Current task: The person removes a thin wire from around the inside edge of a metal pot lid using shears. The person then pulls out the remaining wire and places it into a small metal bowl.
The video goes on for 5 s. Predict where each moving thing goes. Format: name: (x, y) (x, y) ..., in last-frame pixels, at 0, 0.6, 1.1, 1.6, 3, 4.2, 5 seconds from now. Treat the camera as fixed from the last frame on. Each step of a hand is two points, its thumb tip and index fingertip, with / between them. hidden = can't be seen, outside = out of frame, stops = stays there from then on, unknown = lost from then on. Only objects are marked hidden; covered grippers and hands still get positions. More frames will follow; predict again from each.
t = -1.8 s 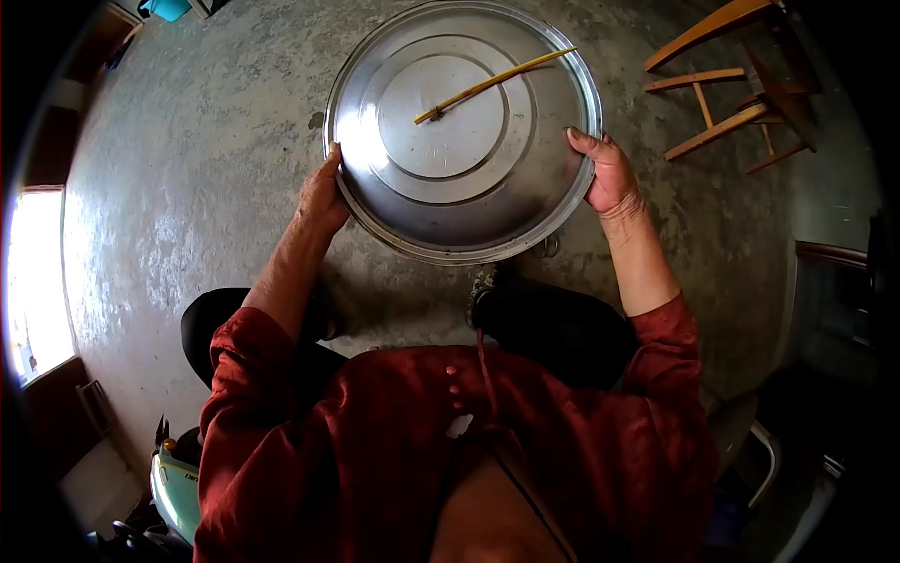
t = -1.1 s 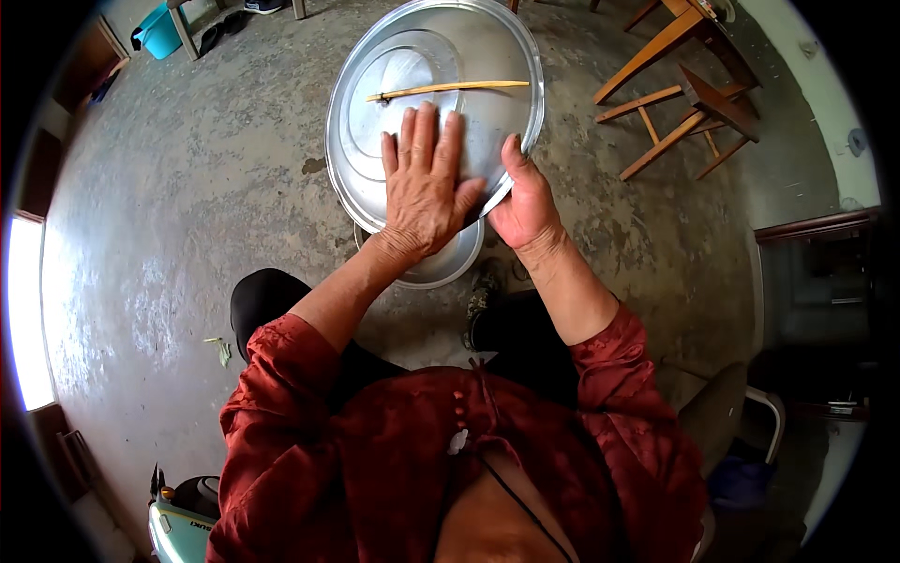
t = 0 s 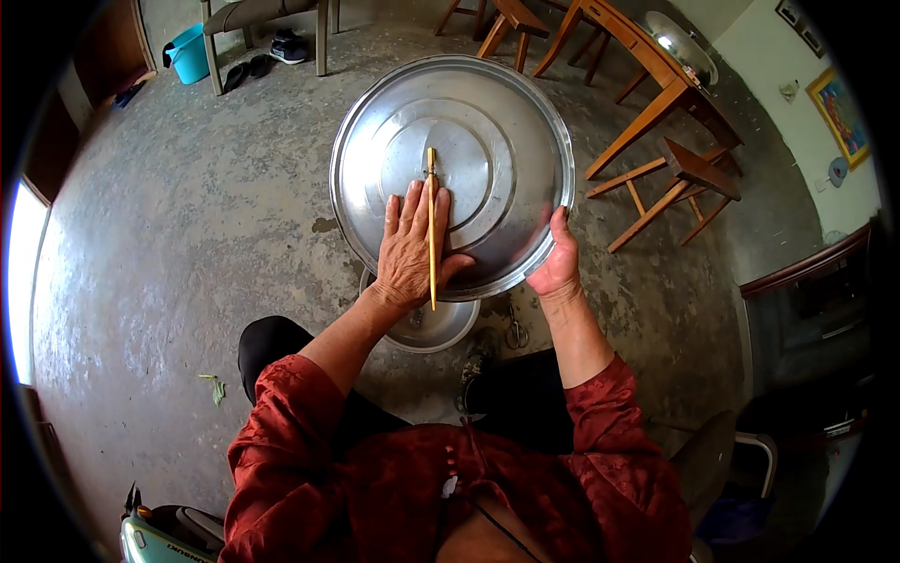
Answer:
large round metal pot lid with stick handle: (449, 175) (452, 183) (419, 197) (397, 226) (448, 194) (448, 200) (465, 175)
left hand: (472, 260)/(444, 189) (435, 228)/(417, 182) (475, 247)/(435, 175) (480, 242)/(464, 173) (410, 209)/(404, 200) (377, 212)/(390, 206) (382, 231)/(389, 217)
right hand: (567, 205)/(527, 186) (561, 207)/(528, 192) (524, 211)/(489, 198) (487, 233)/(467, 224) (521, 222)/(506, 210) (462, 275)/(446, 259) (551, 201)/(576, 180)

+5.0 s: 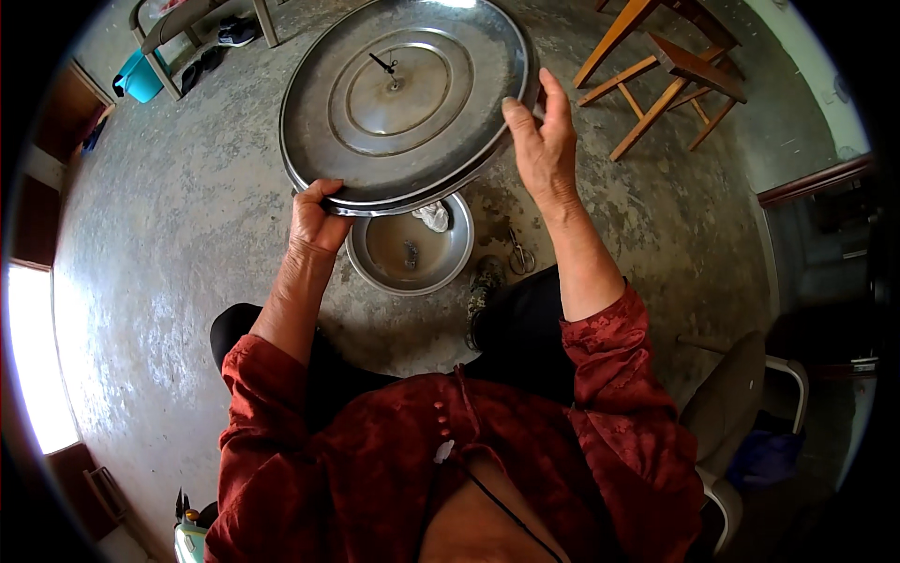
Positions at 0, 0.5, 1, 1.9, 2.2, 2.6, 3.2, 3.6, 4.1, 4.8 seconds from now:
large round metal pot lid with stick handle: (404, 99) (413, 99) (401, 94) (402, 104) (404, 100) (399, 92) (397, 66) (406, 71) (417, 59) (412, 70)
left hand: (336, 181)/(343, 164) (345, 184)/(357, 170) (349, 176)/(359, 159) (378, 174)/(390, 171) (392, 170)/(408, 163) (411, 172)/(418, 156) (365, 146)/(372, 133) (348, 146)/(360, 133) (374, 169)/(374, 136) (380, 179)/(391, 160)
right hand: (504, 103)/(533, 75) (525, 118)/(525, 101) (495, 146)/(501, 113) (443, 176)/(441, 141) (424, 197)/(416, 179) (466, 162)/(435, 168) (511, 145)/(490, 139) (533, 142)/(518, 137) (541, 136)/(535, 130) (531, 136)/(520, 102)

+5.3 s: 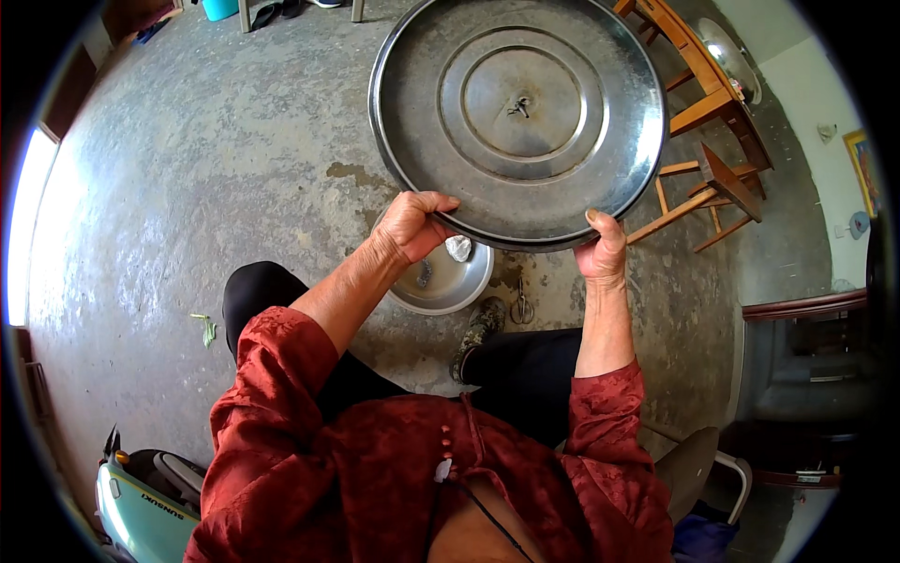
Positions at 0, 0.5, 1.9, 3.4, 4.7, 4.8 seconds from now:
large round metal pot lid with stick handle: (519, 113) (478, 79) (404, 243) (409, 248) (397, 243) (397, 243)
metal shears with loop handles: (520, 303) (520, 303) (521, 312) (406, 186) (413, 193) (414, 192)
left hand: (453, 197)/(464, 188) (399, 141)/(409, 133) (337, 270)/(347, 264) (364, 256)/(362, 269) (356, 243)/(354, 240) (356, 243)/(355, 240)
right hand: (596, 212)/(589, 178) (570, 201)/(546, 195) (519, 297)/(528, 292) (408, 190)/(404, 185) (374, 212)/(370, 212) (372, 215)/(368, 215)

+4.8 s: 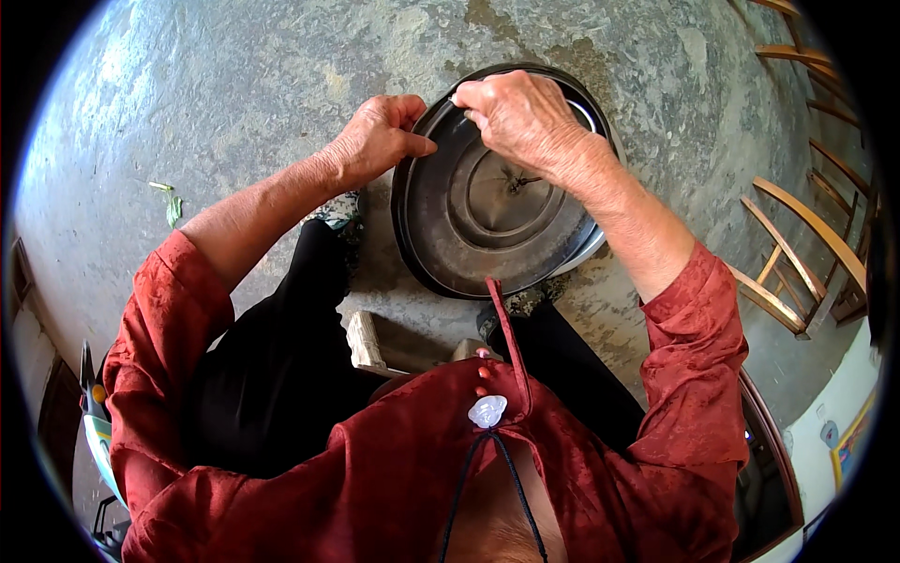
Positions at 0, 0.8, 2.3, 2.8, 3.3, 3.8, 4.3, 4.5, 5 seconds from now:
metal shears with loop handles: (577, 114) (574, 117) (626, 121) (629, 123) (594, 132) (627, 123) (622, 109) (597, 117) (630, 114)
left hand: (430, 147)/(428, 139) (442, 142)/(438, 134) (461, 135)/(462, 119) (460, 142)/(463, 125) (452, 139)/(452, 122) (446, 144)/(445, 128) (447, 146)/(447, 133) stops
right hand: (481, 109)/(471, 101) (476, 113)/(466, 117) (528, 95)/(526, 97) (538, 88)/(531, 95) (501, 107)/(495, 112) (542, 94)/(534, 84) (535, 94)/(534, 99) (509, 103)/(505, 105) (546, 96)/(539, 94)

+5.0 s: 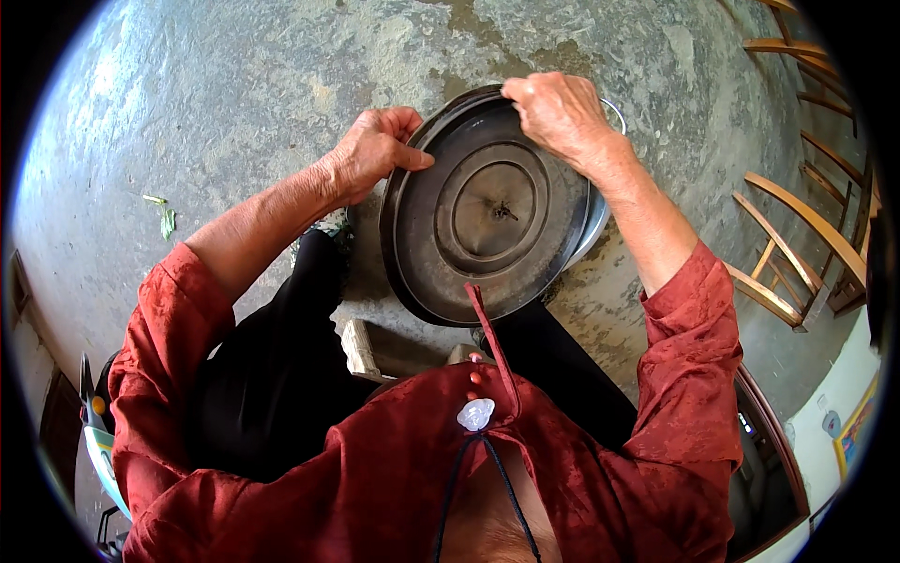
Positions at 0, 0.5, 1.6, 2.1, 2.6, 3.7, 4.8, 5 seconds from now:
large round metal pot lid with stick handle: (491, 207) (490, 203) (500, 197) (502, 202) (511, 187) stops
metal shears with loop handles: (612, 114) (595, 111) (547, 101) (575, 131) (575, 118) (629, 109) (626, 109) (581, 115)
left hand: (431, 160)/(429, 146) (431, 159)/(427, 143) (436, 138)/(427, 132) (439, 143)/(437, 136) (447, 136)/(444, 128) (456, 144)/(451, 136) (458, 149)/(444, 135) (449, 145)/(442, 133)
right hand: (526, 100)/(520, 99) (504, 99)/(492, 94) (549, 101)/(544, 92) (493, 114)/(491, 122) (489, 108)/(486, 111) (547, 85)/(538, 82) (544, 86)/(534, 82) (494, 104)/(491, 110)

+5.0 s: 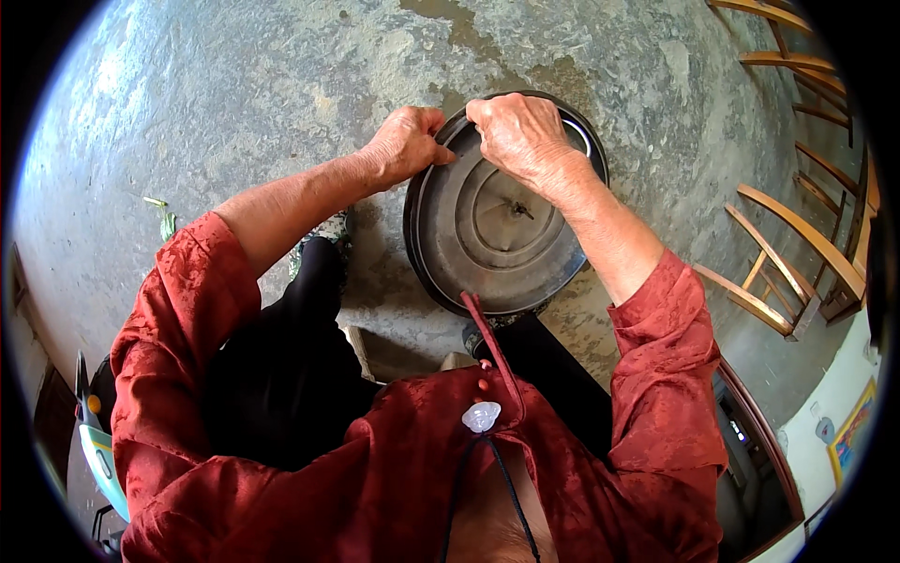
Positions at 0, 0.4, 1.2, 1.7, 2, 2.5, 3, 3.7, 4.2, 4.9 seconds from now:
metal shears with loop handles: (577, 134) (577, 132) (560, 134) (579, 129) (558, 141) (532, 150) (564, 111) (590, 148) (608, 134) (581, 140)
left hand: (448, 159)/(442, 147) (450, 155)/(443, 144) (455, 148)/(442, 137) (450, 162)/(433, 148) (445, 159)/(430, 146) (446, 163)/(431, 154) (463, 142)/(458, 135) (468, 143)/(463, 135) (466, 155)/(459, 140) (469, 146)/(462, 136)
right hand: (493, 121)/(490, 126) (492, 119)/(479, 121) (474, 132)/(470, 136) (495, 114)/(489, 121) (475, 129)/(471, 134) (530, 144)/(528, 127) (573, 119)/(567, 108) (580, 118)/(573, 112) (533, 125)/(531, 128) (500, 136)/(498, 137)

